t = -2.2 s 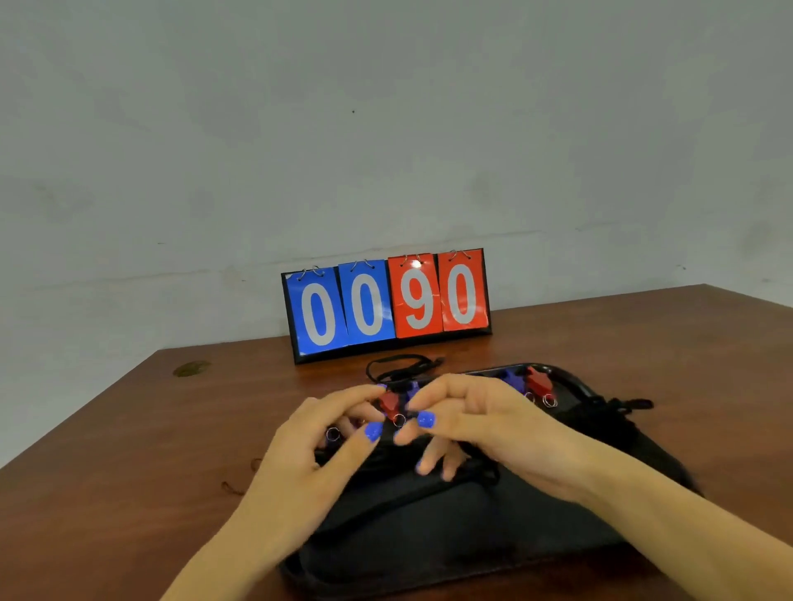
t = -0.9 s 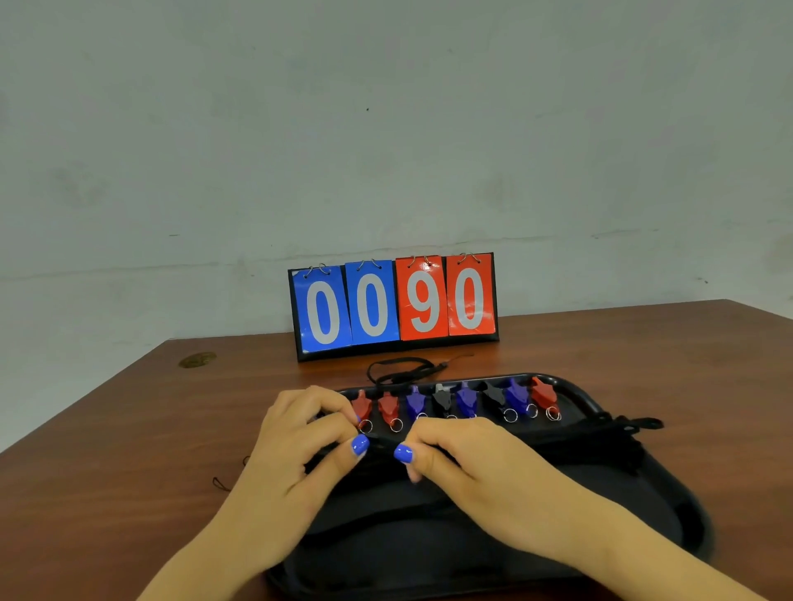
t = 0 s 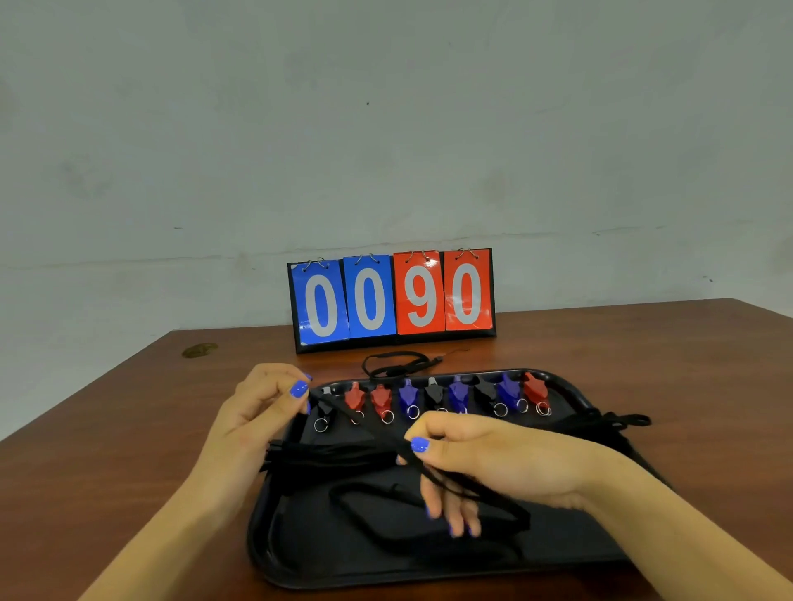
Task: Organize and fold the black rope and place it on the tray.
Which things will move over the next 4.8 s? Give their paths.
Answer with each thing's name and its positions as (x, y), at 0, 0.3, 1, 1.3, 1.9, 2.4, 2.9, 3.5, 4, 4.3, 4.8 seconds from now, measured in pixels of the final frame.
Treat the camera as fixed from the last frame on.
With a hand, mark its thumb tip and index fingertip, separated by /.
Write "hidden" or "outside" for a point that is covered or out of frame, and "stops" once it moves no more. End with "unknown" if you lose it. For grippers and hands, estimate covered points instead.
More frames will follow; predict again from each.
black lanyard rope: (446, 483) (381, 471) (397, 494) (461, 504) (514, 483) (486, 482) (495, 381) (476, 412) (466, 413) (463, 405) (443, 431)
left hand: (316, 397)/(309, 417) (335, 417)/(341, 439) (352, 428)/(356, 454) (332, 392)/(326, 419) (311, 384)/(318, 408) (290, 373)/(302, 386) (255, 360)/(276, 376) (294, 388)/(287, 417) (284, 405)/(273, 430) (281, 403)/(272, 426) (264, 430)/(240, 453)
right hand: (407, 439)/(402, 464) (369, 481)/(372, 387) (384, 445)/(380, 457) (394, 414)/(397, 422) (445, 360)/(436, 395) (443, 431)/(454, 463) (511, 377)/(540, 413) (527, 394)/(550, 428) (523, 393)/(549, 421) (553, 382)/(601, 408) (581, 387)/(627, 414)

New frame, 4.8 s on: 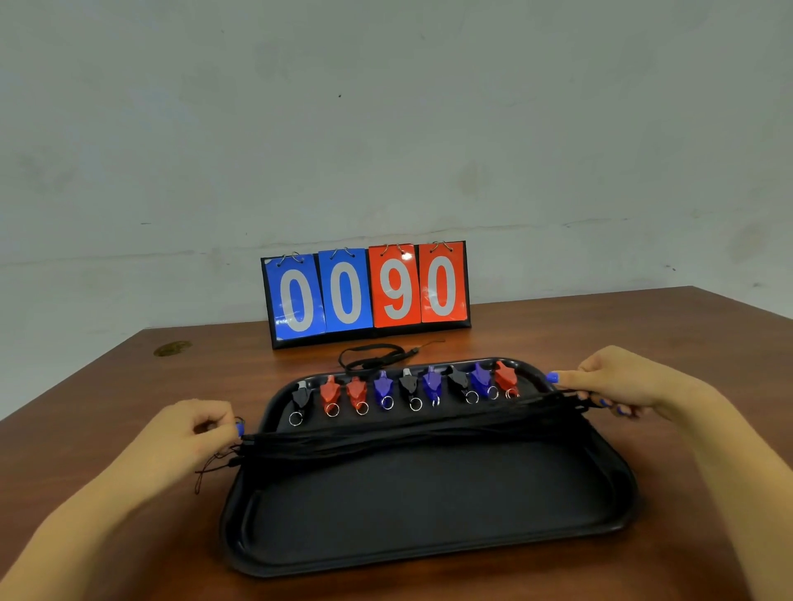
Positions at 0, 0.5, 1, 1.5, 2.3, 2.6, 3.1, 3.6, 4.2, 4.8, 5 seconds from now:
black lanyard rope: (375, 356) (375, 356) (375, 356) (375, 356) (375, 356) (377, 354) (351, 355) (367, 404) (385, 428) (425, 369) (434, 367)
left hand: (236, 425)/(211, 449) (234, 435)/(213, 454) (223, 415)/(200, 445) (234, 414)/(222, 441) (181, 383)/(186, 407) (180, 380)/(186, 407) (193, 367)/(227, 393) (359, 435)/(373, 449) (359, 459)/(383, 435) (297, 409)/(309, 397) (279, 393)/(298, 381)
right hand: (546, 374)/(588, 397) (551, 380)/(589, 401) (567, 352)/(611, 381) (474, 359)/(478, 362) (401, 354)/(406, 350) (408, 353)/(415, 352) (363, 358)/(355, 349) (359, 421)/(359, 372) (388, 400)/(383, 358) (521, 326)/(516, 302) (557, 327)/(552, 304)

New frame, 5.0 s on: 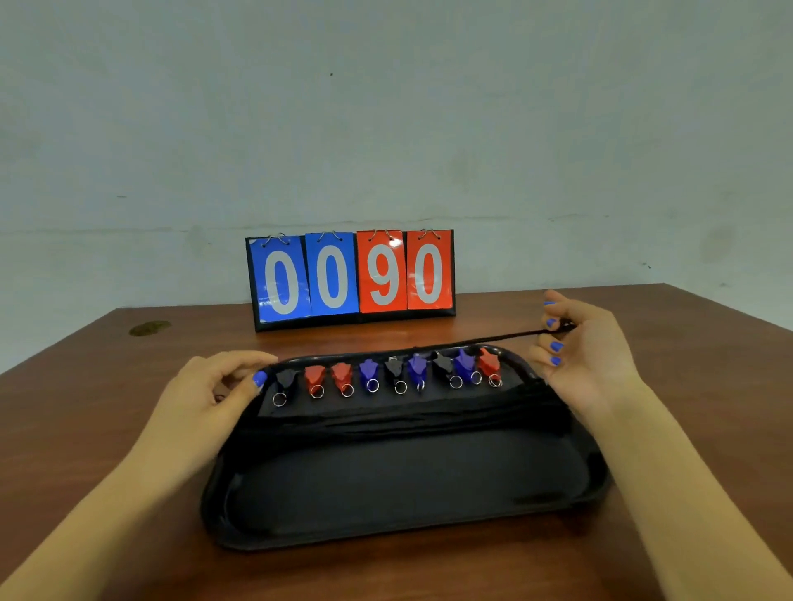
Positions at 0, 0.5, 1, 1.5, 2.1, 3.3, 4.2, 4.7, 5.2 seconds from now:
black lanyard rope: (421, 349) (412, 409) (387, 415) hidden hidden hidden hidden hidden hidden
bundle of black ropes: (403, 419) (403, 419) (403, 419) (403, 419) (386, 421) (369, 417) (360, 409) (321, 349) (277, 391)
left hand: (265, 371)/(285, 359) (229, 396)/(257, 403) (222, 411)/(248, 417) (311, 431)/(313, 400) (337, 431)/(339, 376) (325, 441)/(340, 424) unknown
right hand: (542, 314)/(538, 291) (579, 358)/(560, 330) (501, 372)/(503, 379) (531, 439)/(526, 406) (412, 426)/(409, 375) (390, 400)/(386, 397) (353, 418)/(352, 426) (299, 330)/(289, 284) (212, 261)/(216, 280)

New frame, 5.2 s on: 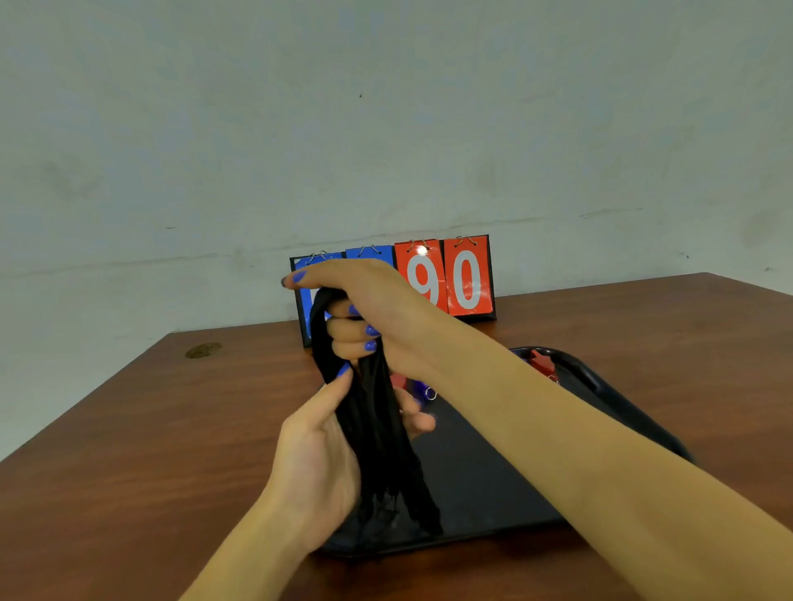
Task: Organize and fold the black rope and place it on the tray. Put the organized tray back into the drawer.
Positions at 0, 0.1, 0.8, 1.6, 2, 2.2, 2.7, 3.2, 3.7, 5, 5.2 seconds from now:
bundle of black ropes: (369, 403) (370, 404) (475, 439) (480, 457) (474, 444) (477, 445) (477, 462) stops
left hand: (361, 367)/(410, 374) (361, 363)/(413, 384) (439, 460)/(440, 451) (453, 489)/(455, 423) (440, 454)/(429, 438) (435, 452)/(424, 421) outside outside outside outside outside
right hand: (294, 284)/(298, 301) (303, 277)/(295, 296) (509, 363)/(491, 384) (512, 488)/(472, 414) (524, 439)/(496, 425) (532, 447)/(507, 401) outside outside outside unknown

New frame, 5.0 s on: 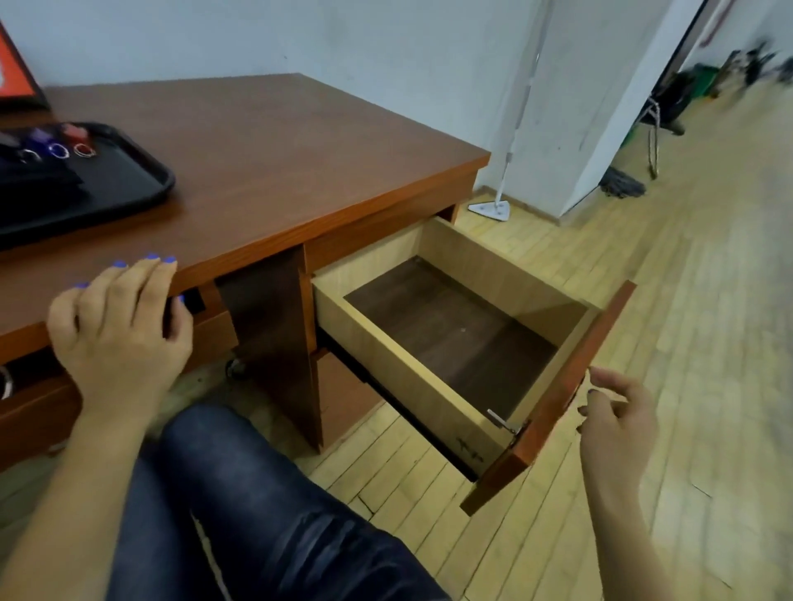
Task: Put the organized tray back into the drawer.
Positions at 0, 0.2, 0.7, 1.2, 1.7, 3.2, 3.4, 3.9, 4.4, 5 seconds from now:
bundle of black ropes: (25, 188) (25, 188) (25, 188) (25, 188) (25, 188) (25, 188) (25, 188) outside (125, 174) (453, 216)
black plastic tray: (43, 186) (43, 186) (43, 186) (43, 186) (40, 164) (94, 206) (120, 215) (120, 229) (223, 213) (505, 249)
wooden desk drawer: (465, 347) (390, 297) stops
left hand: (168, 296)/(157, 256) (172, 309)/(153, 260) (101, 285)/(118, 267) outside outside outside outside outside (72, 230)/(61, 196) (406, 243)/(380, 215)
right hand: (597, 386)/(594, 365) (466, 299)/(453, 287) (135, 204)/(101, 191) (119, 196)/(117, 204) (59, 266)/(42, 263) (204, 130)/(216, 133) (196, 143)/(206, 162) (201, 161)/(209, 177) (288, 141)/(295, 162) (547, 173)/(545, 192)

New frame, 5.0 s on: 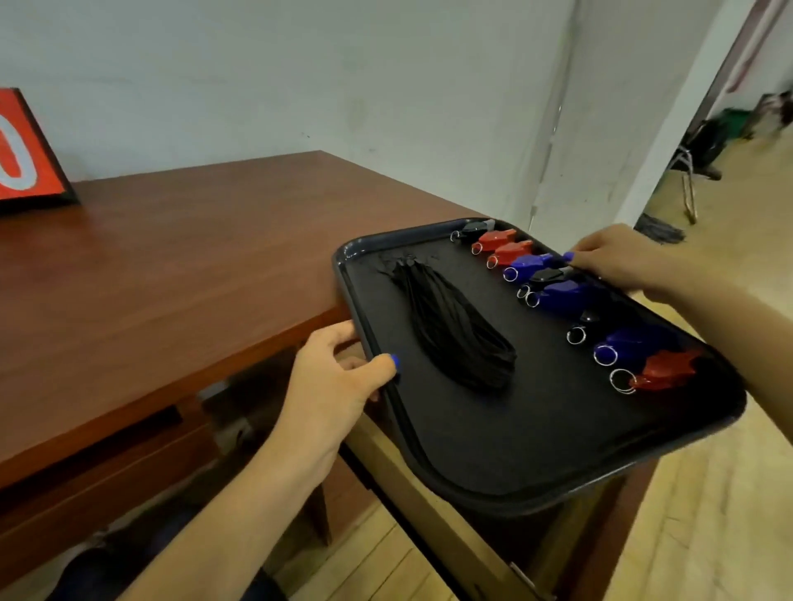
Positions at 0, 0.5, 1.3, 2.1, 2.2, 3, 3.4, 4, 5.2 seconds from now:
bundle of black ropes: (452, 327) (581, 393) (482, 402) (470, 406) (471, 406) (463, 424) (460, 435) (455, 441) (434, 410)
black plastic tray: (520, 351) (656, 427) (521, 409) (494, 408) (491, 407) (478, 422) (471, 428) (469, 433) (448, 402)
wooden desk drawer: (496, 520) (496, 520) (496, 520) (496, 520) (496, 520) (496, 520) (496, 520) (496, 520) (466, 411)
left hand: (399, 354)/(372, 316) (534, 411)/(520, 376) (453, 435)/(418, 407) (453, 448)/(412, 426) (451, 445)/(439, 432) (446, 445)/(427, 433) (450, 453)/(417, 440) (448, 460)/(414, 456) (373, 333)/(393, 308)
right hand: (566, 257)/(566, 275) (700, 339)/(696, 356) (555, 331)/(557, 344) (518, 338)/(517, 341) (519, 338)/(518, 340) (510, 356)/(514, 359) (510, 363)/(505, 367) (496, 375)/(503, 378) (591, 447)/(635, 415)

